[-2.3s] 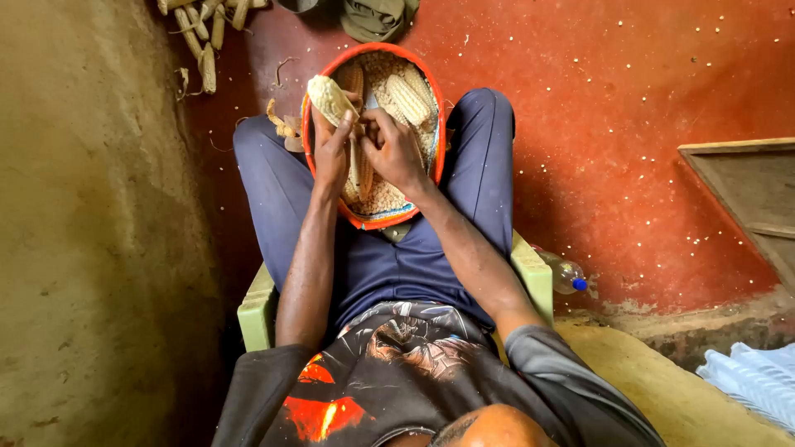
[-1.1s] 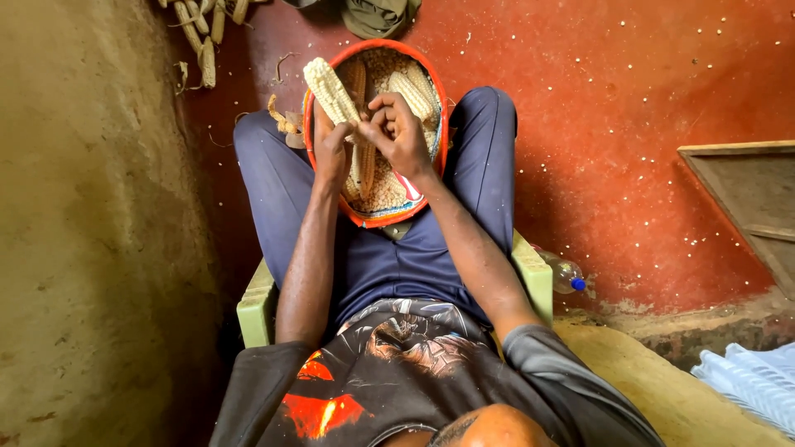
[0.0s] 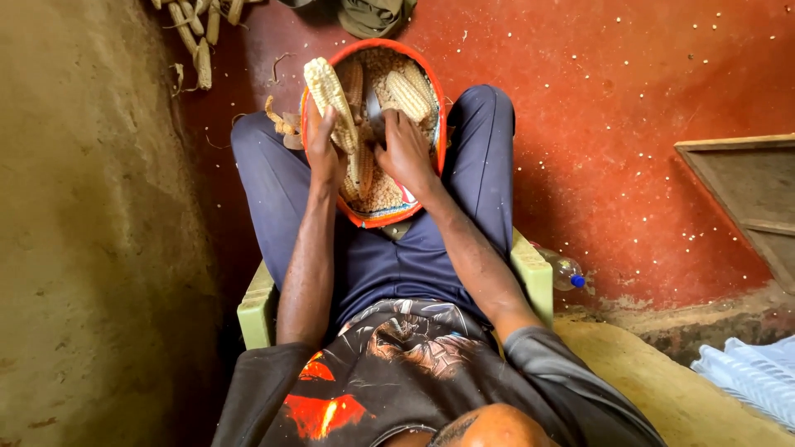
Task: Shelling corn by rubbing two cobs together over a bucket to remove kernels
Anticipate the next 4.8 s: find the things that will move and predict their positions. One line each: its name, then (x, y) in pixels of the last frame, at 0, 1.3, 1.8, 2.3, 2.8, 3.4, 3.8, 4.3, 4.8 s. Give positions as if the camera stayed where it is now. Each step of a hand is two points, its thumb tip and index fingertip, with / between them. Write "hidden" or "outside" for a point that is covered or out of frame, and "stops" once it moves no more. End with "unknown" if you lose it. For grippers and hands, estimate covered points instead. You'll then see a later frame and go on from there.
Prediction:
white corn cob: (332, 104) (320, 110) (322, 109) (330, 104) (333, 110) (339, 103) (340, 114) (339, 114) (340, 126)
red-handled knife: (386, 144) (387, 180) (378, 199) (383, 189) (391, 198) (387, 200) (395, 201) stops
left hand: (344, 101)/(313, 75) (310, 100)/(326, 74) (320, 102)/(321, 84) (346, 95)/(318, 73) (342, 98)/(336, 96) (331, 96)/(347, 104) (367, 109)/(354, 110) (357, 100)/(351, 106) (341, 100)/(357, 109)
right hand: (377, 147)/(383, 121) (372, 173)/(376, 157) (366, 194)/(373, 191) (377, 186)/(378, 183) (377, 186)/(383, 192) (369, 191)/(375, 187) (382, 193)/(382, 180) (377, 187)/(381, 189) (379, 191)/(383, 187)

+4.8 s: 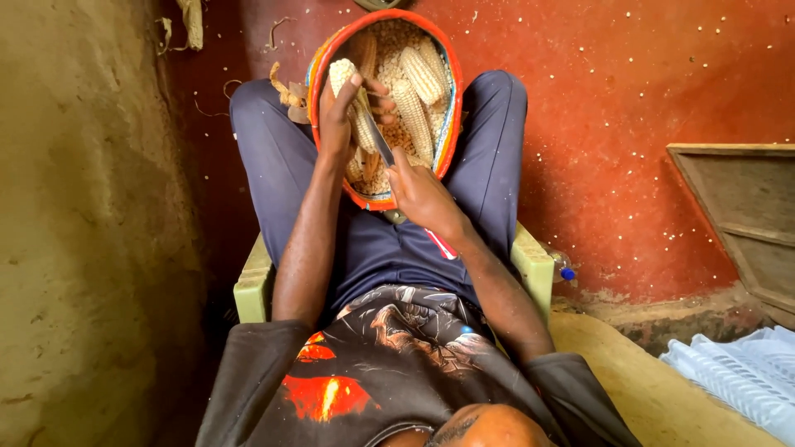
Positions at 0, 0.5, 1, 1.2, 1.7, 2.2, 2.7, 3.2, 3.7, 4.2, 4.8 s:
white corn cob: (355, 104) (367, 109) (359, 112) (359, 111) (367, 119) (367, 121) (360, 116) (361, 121) (366, 123) (370, 127) (365, 120)
red-handled knife: (404, 181) (406, 183) (400, 178) (399, 177) (411, 178) (409, 182) (396, 180) (399, 179) (414, 174) (410, 176) (416, 151)
left hand: (360, 76)/(374, 86) (363, 75)/(376, 88) (365, 76)/(355, 83) (365, 76)/(355, 88) (352, 75)/(372, 88) (375, 85)/(372, 103) (360, 82)/(360, 96) (354, 86)/(368, 99) (362, 84)/(377, 95) (372, 91)/(386, 99) (372, 82)/(369, 86)
right hand: (389, 176)/(395, 172) (387, 170)/(393, 172) (399, 176)/(391, 158) (396, 174)/(391, 149) (391, 164)/(397, 160) (388, 169)/(392, 141) (386, 164)/(387, 147) (379, 165)/(385, 168) (399, 162)/(396, 145) (394, 163)/(396, 137) (395, 141)/(406, 124)

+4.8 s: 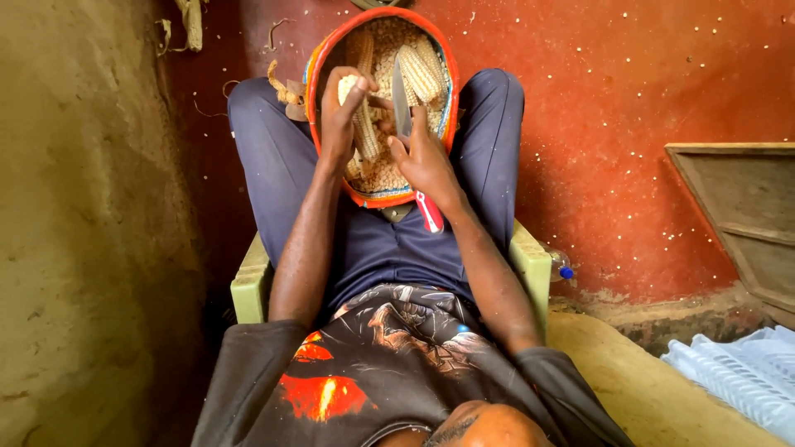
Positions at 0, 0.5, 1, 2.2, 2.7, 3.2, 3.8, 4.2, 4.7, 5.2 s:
white corn cob: (360, 118) (355, 117) (358, 109) (374, 114) (373, 114) (367, 121) (375, 108) (373, 109) (377, 105) (381, 102)
red-handled knife: (412, 149) (405, 124) (388, 124) stops
left hand: (367, 80)/(364, 84) (352, 75)/(353, 73) (342, 78)/(356, 66) (354, 83)/(378, 74) (362, 87)/(373, 74) (371, 85)/(367, 79) (376, 88)/(376, 65) (389, 94)/(374, 77) (398, 103)/(383, 76) (394, 95)/(387, 75)
right hand: (392, 139)/(402, 122) (392, 122)/(398, 104) (352, 138)/(360, 86) (368, 145)/(367, 124) (365, 143)/(367, 134) (365, 150)/(365, 116) (366, 139)/(370, 131) (372, 146)/(369, 117) (375, 147)/(371, 127) (371, 140)/(378, 132)

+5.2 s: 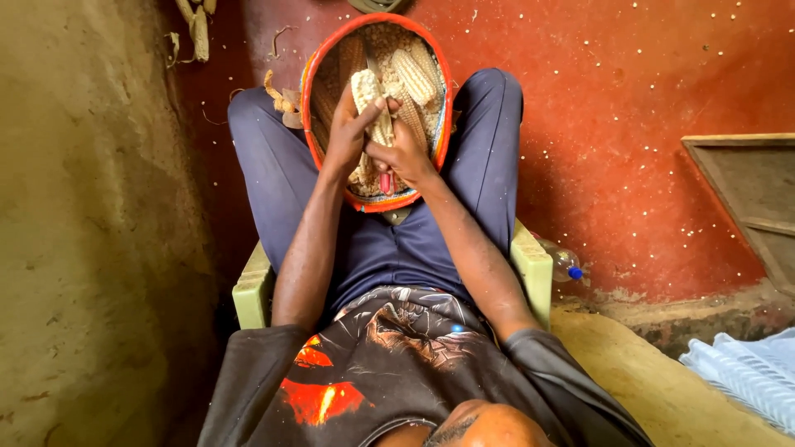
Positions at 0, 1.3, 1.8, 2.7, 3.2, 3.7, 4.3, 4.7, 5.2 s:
white corn cob: (373, 108) (355, 96) (357, 92) (353, 86) (360, 89) (350, 91) (349, 79) (354, 74) (351, 72)
left hand: (384, 101)/(378, 81) (371, 102)/(356, 70) (377, 110)/(354, 62) (376, 110)/(348, 61) (368, 107)/(361, 65) (358, 89)/(352, 73) (366, 96)/(350, 67) (365, 116)/(362, 66) (373, 103)/(361, 81)
right hand: (364, 146)/(371, 137) (395, 105)/(392, 107) stops

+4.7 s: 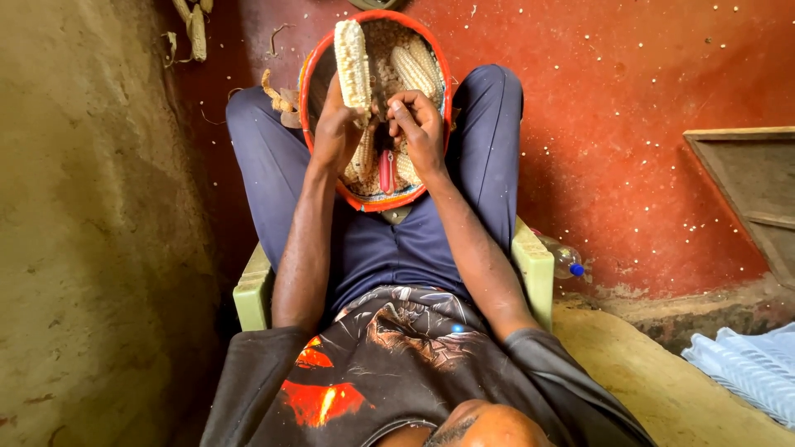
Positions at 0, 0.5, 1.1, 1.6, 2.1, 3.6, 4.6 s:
white corn cob: (354, 72) (351, 70) (348, 68) (349, 71) (350, 72) (350, 95) (343, 102)
left hand: (366, 114)/(362, 64) (373, 101)/(361, 78) (366, 109)/(361, 79) (364, 96)/(355, 71) (363, 103)/(353, 72) (363, 95)/(354, 80) (362, 93)/(349, 100)

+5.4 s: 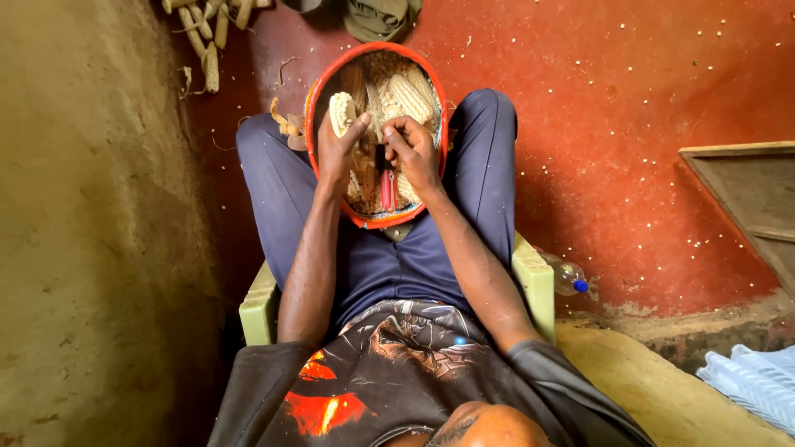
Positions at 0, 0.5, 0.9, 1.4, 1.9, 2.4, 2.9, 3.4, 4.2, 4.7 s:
white corn cob: (347, 127) (345, 133) (350, 138) (360, 145) (364, 141) (372, 151) (381, 142) (380, 146) (392, 140) (382, 125)
left hand: (368, 118)/(351, 110) (361, 115)/(352, 119) (363, 118)/(354, 115) (345, 115)/(355, 105) (356, 112)/(358, 97) (364, 115)/(375, 120) (369, 117)/(393, 123) (366, 122)/(387, 130) (395, 127)/(385, 99) (383, 122)/(377, 97)
right hand: (387, 128)/(384, 129) (387, 129)/(383, 129) (387, 129)/(384, 129) (362, 149)/(372, 128) (352, 159)/(370, 121) (372, 140)/(364, 133) (376, 142)/(371, 124) (392, 136)/(378, 129) (396, 120)/(388, 108) (396, 124)/(388, 110)

